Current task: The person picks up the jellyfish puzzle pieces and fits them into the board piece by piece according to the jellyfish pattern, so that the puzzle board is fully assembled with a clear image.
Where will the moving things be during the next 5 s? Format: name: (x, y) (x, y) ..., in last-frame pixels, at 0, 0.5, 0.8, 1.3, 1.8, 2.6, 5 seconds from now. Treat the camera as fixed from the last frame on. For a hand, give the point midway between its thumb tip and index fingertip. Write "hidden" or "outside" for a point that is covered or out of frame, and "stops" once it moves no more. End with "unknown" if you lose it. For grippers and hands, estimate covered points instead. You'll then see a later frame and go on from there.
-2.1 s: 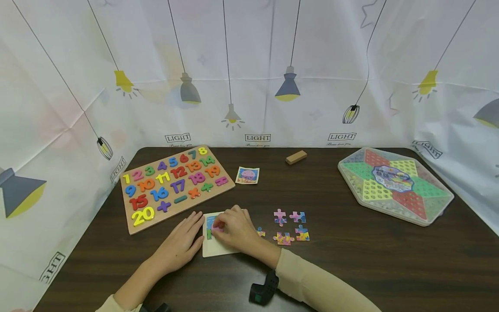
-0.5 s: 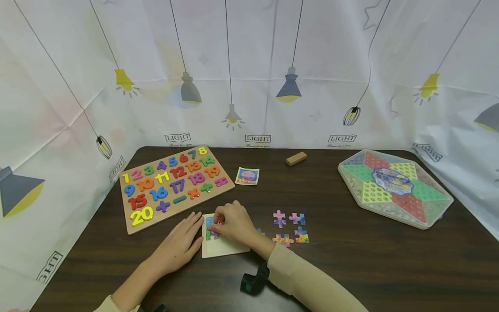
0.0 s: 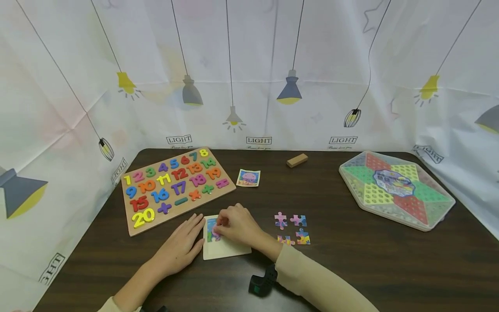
pink and purple puzzle piece: (281, 220) (281, 220) (281, 220) (281, 220) (280, 219) (283, 217) (252, 224)
right hand: (226, 225) (246, 223) (259, 218) (279, 209) (286, 215) (287, 214) (257, 213)

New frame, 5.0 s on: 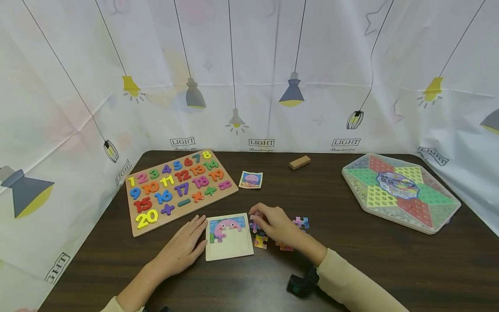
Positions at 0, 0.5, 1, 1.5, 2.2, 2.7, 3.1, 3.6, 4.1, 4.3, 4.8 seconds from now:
pink and purple puzzle piece: (254, 225) (241, 226) (232, 233) (228, 235) stops
right hand: (259, 214) (247, 219) (237, 223) (233, 225) (234, 226) (235, 227) (241, 227) (256, 221) (278, 213) (283, 211) (298, 215)

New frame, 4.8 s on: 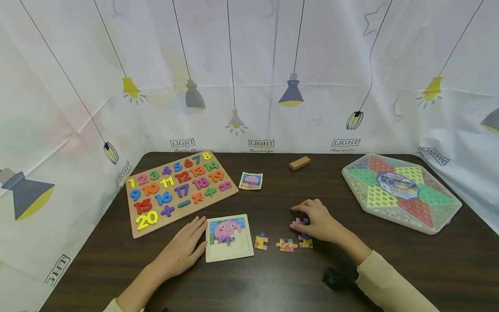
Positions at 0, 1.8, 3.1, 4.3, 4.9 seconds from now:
pink and blue puzzle piece: (302, 223) (302, 222) (278, 221) (242, 229) (240, 233)
right hand: (298, 216) (305, 221) (283, 215) (250, 226) (246, 227)

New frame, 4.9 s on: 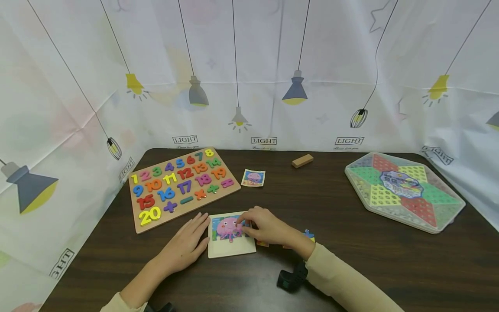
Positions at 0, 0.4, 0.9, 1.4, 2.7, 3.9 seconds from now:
right hand: (248, 225) (247, 226) (248, 228) (247, 229) (265, 230) (269, 237)

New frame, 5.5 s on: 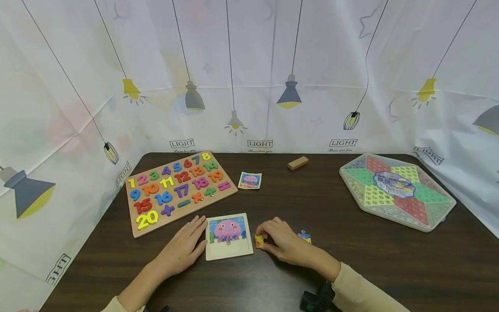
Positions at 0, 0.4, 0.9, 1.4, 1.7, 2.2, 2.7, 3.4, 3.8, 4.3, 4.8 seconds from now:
yellow and orange corner puzzle piece: (260, 240) (260, 240) (254, 238) (243, 239) (234, 243) (219, 248) stops
right hand: (266, 239) (265, 237) (260, 232) (247, 232) (239, 236) (226, 242) (221, 242) (222, 242) stops

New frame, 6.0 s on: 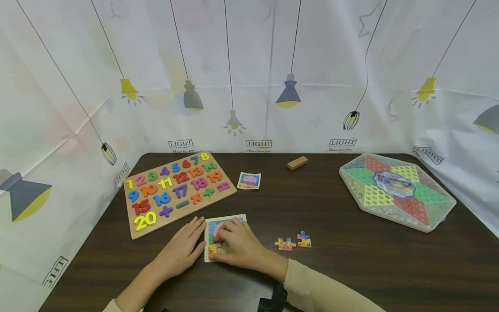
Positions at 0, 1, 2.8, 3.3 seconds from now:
right hand: (223, 247) (223, 245) (270, 237) (284, 240)

